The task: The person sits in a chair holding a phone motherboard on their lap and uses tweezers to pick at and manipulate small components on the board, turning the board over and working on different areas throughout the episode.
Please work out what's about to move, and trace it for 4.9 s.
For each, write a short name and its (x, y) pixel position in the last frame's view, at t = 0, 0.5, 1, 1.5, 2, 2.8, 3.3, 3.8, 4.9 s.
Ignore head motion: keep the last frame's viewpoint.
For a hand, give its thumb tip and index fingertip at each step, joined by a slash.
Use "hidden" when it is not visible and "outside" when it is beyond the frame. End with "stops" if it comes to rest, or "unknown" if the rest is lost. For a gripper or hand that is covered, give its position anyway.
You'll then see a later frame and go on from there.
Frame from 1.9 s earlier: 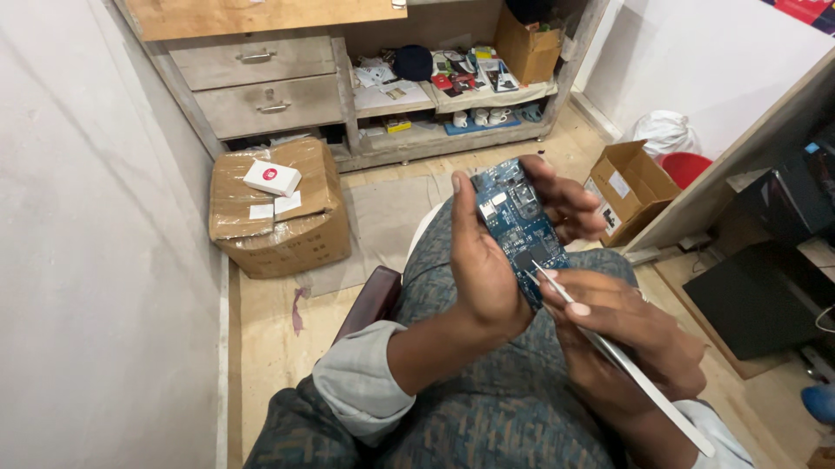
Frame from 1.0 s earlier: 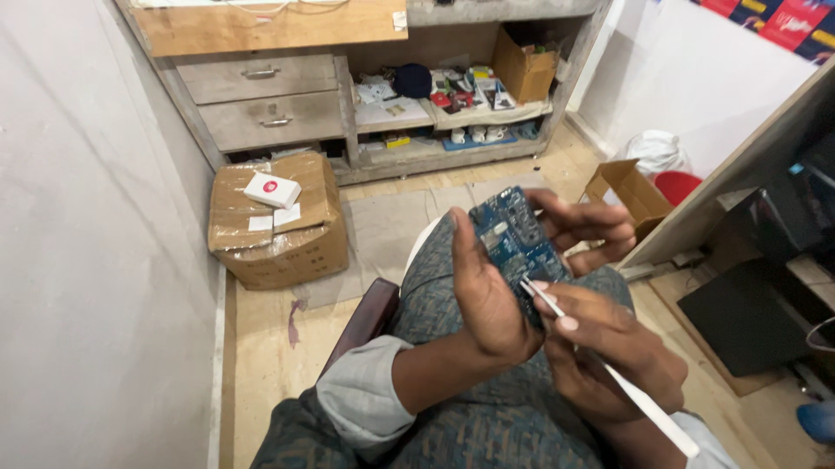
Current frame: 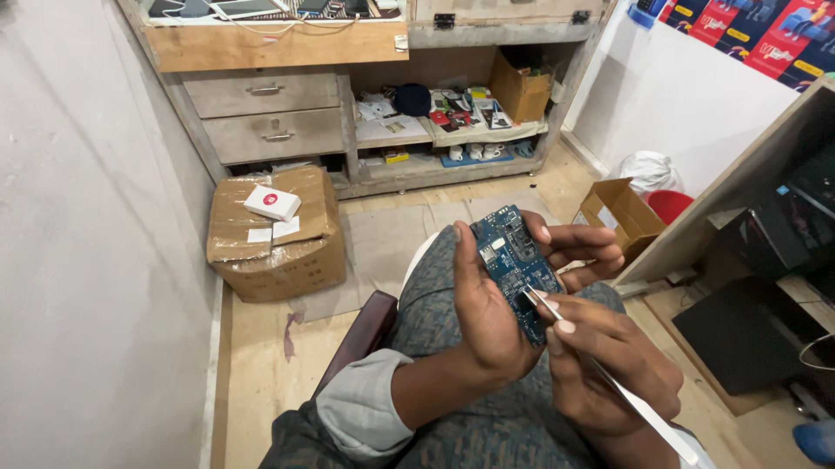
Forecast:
blue phone motherboard: (521, 274) (521, 276) (526, 278) (530, 277) (533, 274) (546, 274) (550, 269) (557, 273) (557, 267)
metal tweezers: (609, 379) (608, 381) (603, 385) (607, 396) (604, 387) (628, 384) (609, 373) (604, 357) (600, 345)
left hand: (452, 224)/(538, 255) (455, 222)/(539, 258) (462, 223)/(544, 265) (465, 222)/(549, 267) (464, 216)/(556, 265) (475, 209)/(569, 262) (487, 204)/(580, 238) (496, 209)/(585, 241) (498, 212)/(577, 255)
right hand: (549, 327)/(564, 322) (544, 328)/(560, 322) (539, 338)/(564, 328) (543, 352)/(551, 335) (542, 332)/(559, 332) (563, 319)/(587, 325) (550, 332)/(569, 316) (573, 360)/(574, 318) (581, 348)/(574, 314)

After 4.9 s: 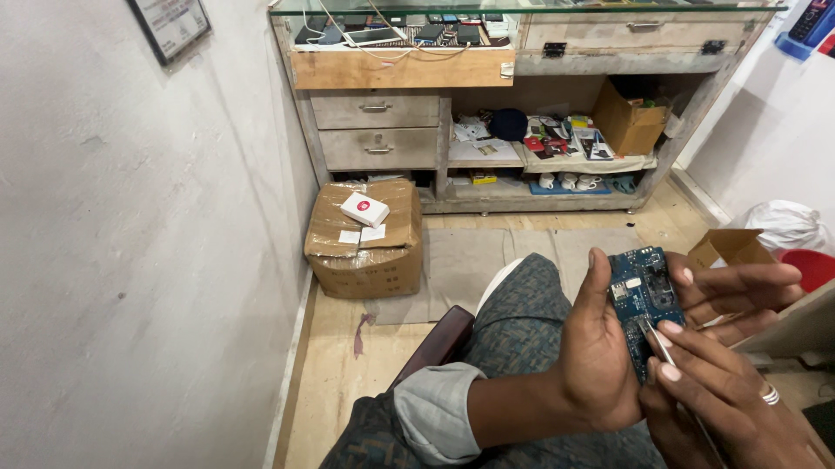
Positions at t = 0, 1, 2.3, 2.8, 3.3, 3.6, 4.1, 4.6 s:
blue phone motherboard: (650, 314) (641, 316) (616, 312) (616, 304) (591, 292) (580, 280) (584, 288) (624, 324)
metal tweezers: (694, 414) (691, 422) (780, 390) (776, 286) (770, 153) (723, 310) (757, 376) (820, 392)
left hand: (588, 245)/(677, 305) (579, 251)/(669, 309) (555, 239)/(634, 271) (551, 227)/(630, 260) (529, 221)/(601, 246) (522, 215)/(596, 238) (517, 218)/(595, 242) (667, 305)/(661, 302)
right hand: (669, 413)/(665, 371) (658, 410)/(658, 369) (741, 377)/(722, 351) outside outside/(774, 149) (747, 271)/(669, 249) (723, 347)/(700, 309) (778, 368)/(807, 362)

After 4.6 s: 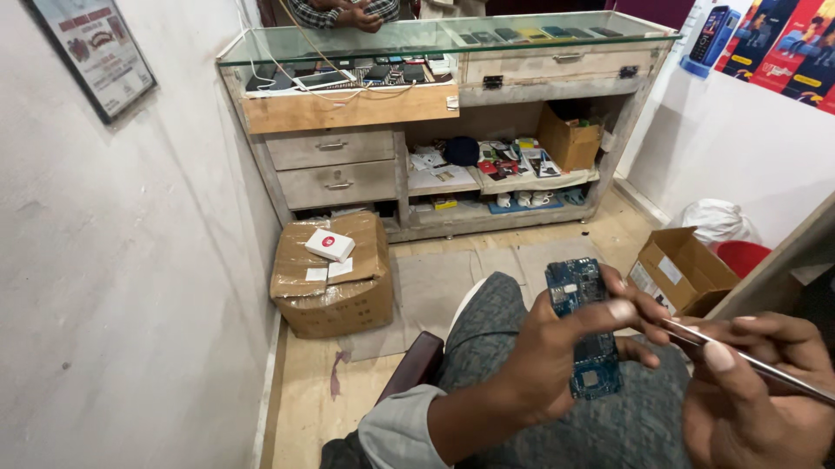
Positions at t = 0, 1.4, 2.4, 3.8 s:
blue phone motherboard: (583, 327) (581, 296) (574, 297) (585, 298)
metal tweezers: (757, 366) (738, 360) (748, 380) (750, 396)
left hand: (616, 305)/(612, 303) (635, 296)/(613, 293) (638, 305)/(612, 291) (649, 307)/(630, 307)
right hand: (719, 349)/(742, 341) (696, 333)/(715, 345) (711, 333)/(720, 331) (729, 352)/(694, 331)

